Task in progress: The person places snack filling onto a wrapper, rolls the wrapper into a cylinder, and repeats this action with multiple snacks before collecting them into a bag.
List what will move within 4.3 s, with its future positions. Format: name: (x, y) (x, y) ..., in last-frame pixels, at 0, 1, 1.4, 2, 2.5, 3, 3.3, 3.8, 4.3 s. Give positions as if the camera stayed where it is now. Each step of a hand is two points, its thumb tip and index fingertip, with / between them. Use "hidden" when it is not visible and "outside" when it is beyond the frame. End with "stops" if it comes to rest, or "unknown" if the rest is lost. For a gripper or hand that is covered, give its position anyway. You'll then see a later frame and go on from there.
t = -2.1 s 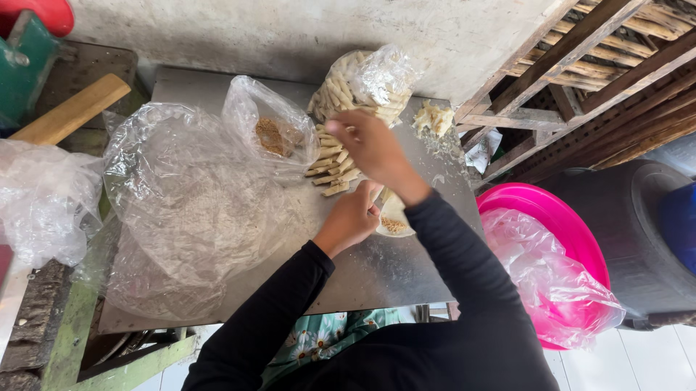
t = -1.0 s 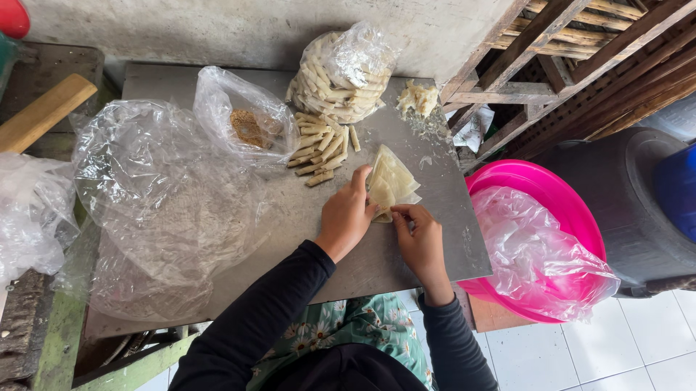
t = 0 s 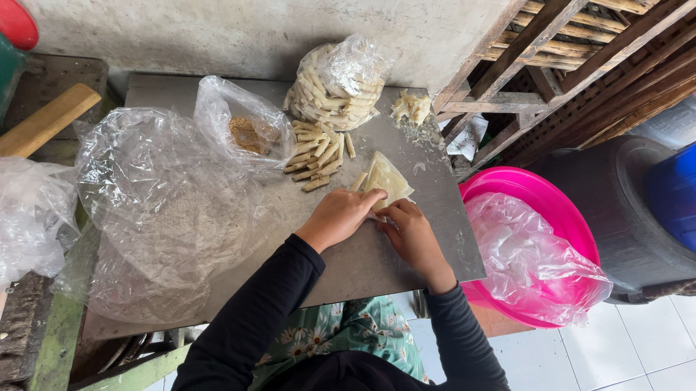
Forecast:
thin pale snack wrapper: (380, 209) (375, 202) (372, 200) (372, 205) (371, 200) (372, 200) (372, 200) (371, 197) (369, 194)
left hand: (375, 215)/(382, 194) (371, 207)/(370, 188) (368, 205)/(360, 190) (366, 203)/(372, 186) (366, 197)/(367, 176) (368, 201)/(363, 178) (369, 201)/(370, 182) (368, 198)/(368, 180) (368, 197)/(358, 170)
right hand: (381, 225)/(380, 213) (382, 207)/(384, 204) (378, 207)/(385, 208) (383, 212)/(382, 207) (380, 200)/(383, 196) (381, 203)/(384, 200) (380, 204)/(380, 198) (379, 201)/(377, 196) (375, 196)/(380, 188)

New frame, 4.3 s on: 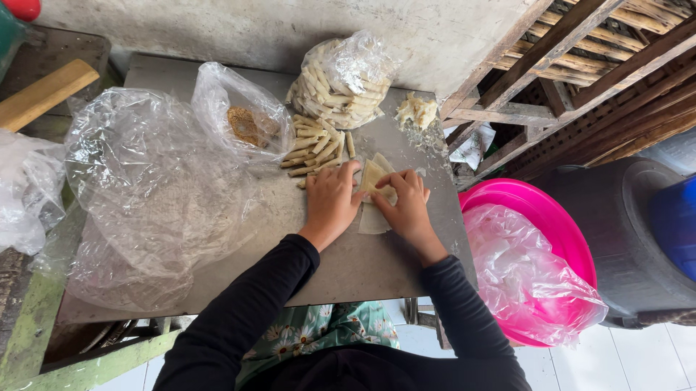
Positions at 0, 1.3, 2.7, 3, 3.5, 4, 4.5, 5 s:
thin pale snack wrapper: (369, 193) hidden (349, 167) stops
small clear plastic spoon: hidden hidden (395, 191) (401, 231) (403, 229) hidden hidden hidden
left hand: (368, 197)/(358, 169) (378, 217)/(364, 203) (363, 222)/(356, 189) (362, 224)/(356, 190) (360, 222)/(357, 190) (364, 223)/(359, 192) (361, 217)/(357, 189) (370, 217)/(370, 189)
right hand: (374, 196)/(380, 188) (266, 135)/(268, 122) (410, 199)/(405, 196) (420, 240)/(416, 236) (433, 245)/(422, 233) (387, 183)/(391, 175) (359, 157)/(363, 150) (398, 233)/(400, 227)

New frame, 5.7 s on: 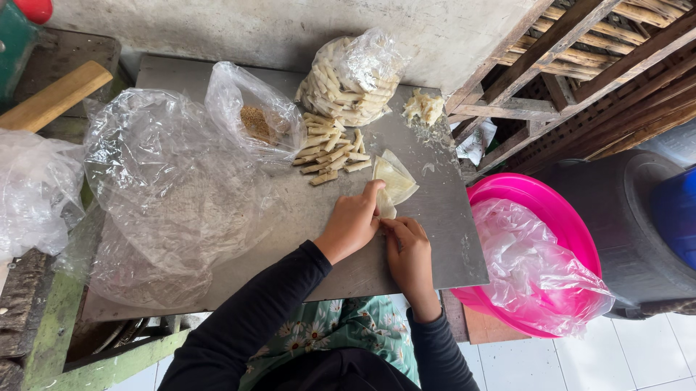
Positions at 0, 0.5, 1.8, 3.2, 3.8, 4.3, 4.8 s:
thin pale snack wrapper: (385, 209) (381, 217) (386, 213) (386, 208) (382, 210) (377, 214) (372, 213)
left hand: (374, 216)/(381, 184) (371, 233)/(384, 200) (379, 215)/(388, 198) (378, 212)/(384, 194) (371, 211)/(381, 194) (374, 218)/(377, 200) (369, 210)/(372, 193)
right hand: (391, 231)/(387, 219) (387, 232)/(379, 220) (384, 220)/(387, 213) (388, 216)/(390, 209) (384, 218)/(385, 209) (381, 220)/(383, 211) (379, 213)/(381, 207)

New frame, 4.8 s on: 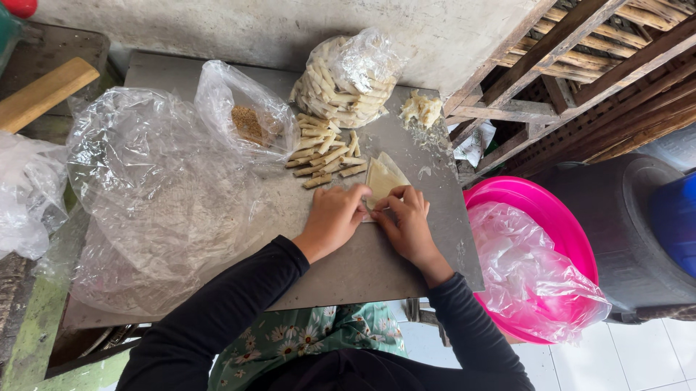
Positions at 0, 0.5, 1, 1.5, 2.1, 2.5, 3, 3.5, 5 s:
thin pale snack wrapper: (369, 216) (368, 214) hidden hidden hidden (341, 180) stops
thin pale snack wrapper: hidden hidden hidden hidden (391, 180) (376, 214) (384, 227) stops
left hand: (366, 213)/(369, 196) (366, 210)/(370, 191) (355, 181)/(353, 158) (354, 194)/(371, 175) (353, 196)/(371, 174) (368, 199)/(361, 190) (375, 222)/(365, 205) (366, 219)/(361, 215) (366, 221)/(364, 192)
right hand: (376, 216)/(378, 210) (375, 217)/(379, 207) (384, 215)/(389, 194) (375, 203)/(379, 197) (440, 168)/(442, 169) (378, 222)/(382, 209) (282, 142)/(283, 131) (295, 123)/(294, 119) (295, 128)/(295, 126)

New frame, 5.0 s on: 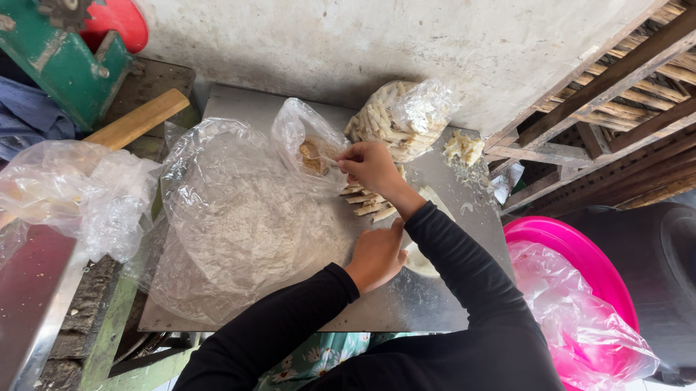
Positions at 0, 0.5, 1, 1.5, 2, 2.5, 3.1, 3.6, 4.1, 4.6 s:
thin pale snack wrapper: (420, 261) (420, 261) (420, 261) (417, 256) (418, 254) (418, 251) (413, 250) stops
small clear plastic spoon: (321, 156) (423, 217) (435, 265) (439, 274) hidden hidden hidden hidden hidden hidden
left hand: (401, 252)/(399, 225) (399, 251)/(401, 226) (397, 254)/(400, 227) (404, 246)/(403, 228) (407, 251)/(409, 230) (407, 250)/(413, 229) (406, 253)/(414, 230) (404, 264)/(419, 233) (406, 258)/(417, 241) (407, 249)/(417, 233)
right hand: (339, 163)/(338, 161) (440, 225)/(434, 220) (457, 280)/(455, 272) (463, 300)/(454, 279) (407, 197)/(409, 196) (393, 178)/(395, 166) (432, 262)/(428, 252) (414, 265)/(414, 257) (411, 268)/(412, 257) (413, 256)/(418, 251)

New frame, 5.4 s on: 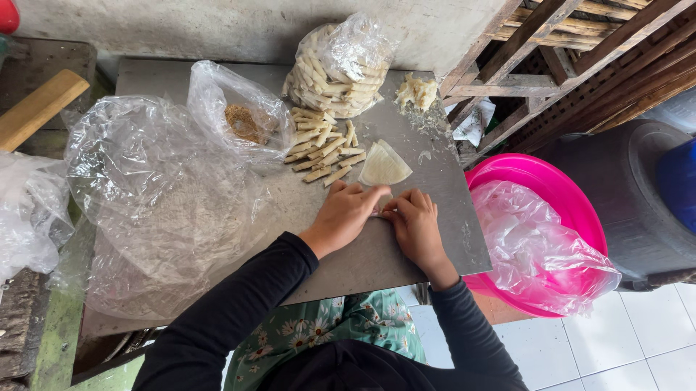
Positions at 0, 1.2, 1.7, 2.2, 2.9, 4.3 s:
thin pale snack wrapper: (382, 209) (380, 205) (381, 206) (379, 194) hidden hidden
left hand: (375, 208)/(385, 187) (374, 201)/(379, 183) (378, 207)/(376, 186) (375, 201)/(378, 173) (346, 171)/(342, 142) (352, 174)/(353, 157)
right hand: (387, 214)/(388, 208) (388, 204)/(394, 200) (387, 211)/(392, 205) (383, 184)/(394, 181) (372, 176)/(375, 171) (374, 176)/(377, 170)

